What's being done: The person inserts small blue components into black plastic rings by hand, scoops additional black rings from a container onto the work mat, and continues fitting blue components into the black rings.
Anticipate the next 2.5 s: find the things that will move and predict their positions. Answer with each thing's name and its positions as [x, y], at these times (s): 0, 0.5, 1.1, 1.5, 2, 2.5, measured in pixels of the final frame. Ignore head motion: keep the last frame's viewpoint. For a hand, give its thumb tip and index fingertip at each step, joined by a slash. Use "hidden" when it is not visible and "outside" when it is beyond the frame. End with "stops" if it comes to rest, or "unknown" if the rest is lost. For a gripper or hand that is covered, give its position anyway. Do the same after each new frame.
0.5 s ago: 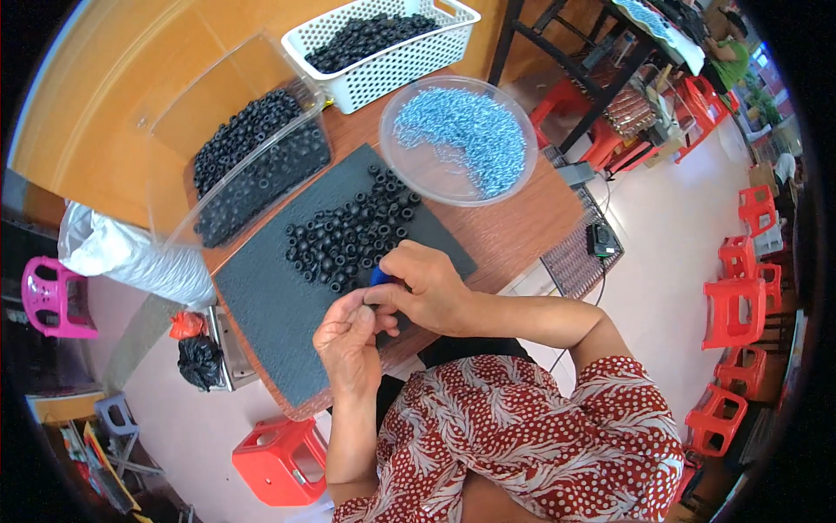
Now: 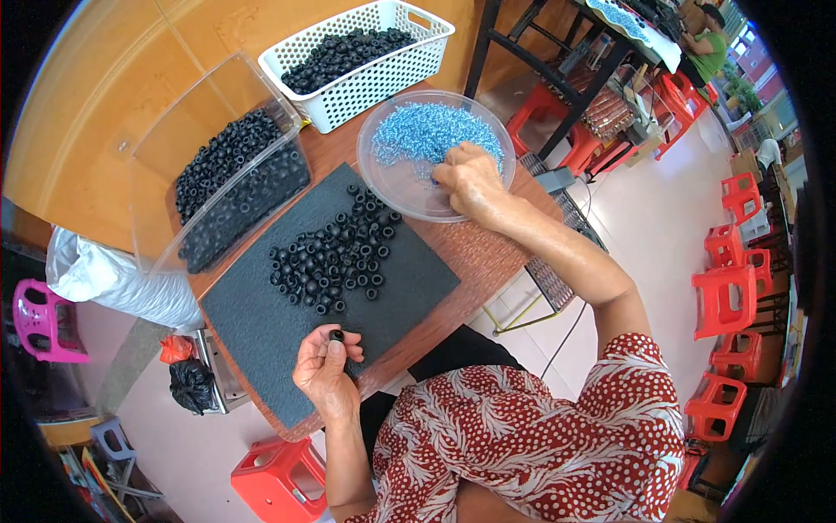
black plastic ring: [336, 336] [337, 336] [340, 334] [352, 335] [355, 337] hidden
small dark blue hand tool: hidden hidden [384, 258] [357, 319] [362, 313] [350, 333]
left hand: [337, 337]/[333, 328] [335, 336]/[332, 326] [341, 335]/[337, 323] [353, 339]/[348, 324] [358, 343]/[352, 326] [345, 336]/[346, 320]
right hand: [448, 188]/[444, 181] [433, 189]/[438, 183] [398, 269]/[399, 256] [370, 331]/[373, 319] [369, 336]/[377, 324] [372, 338]/[356, 332]

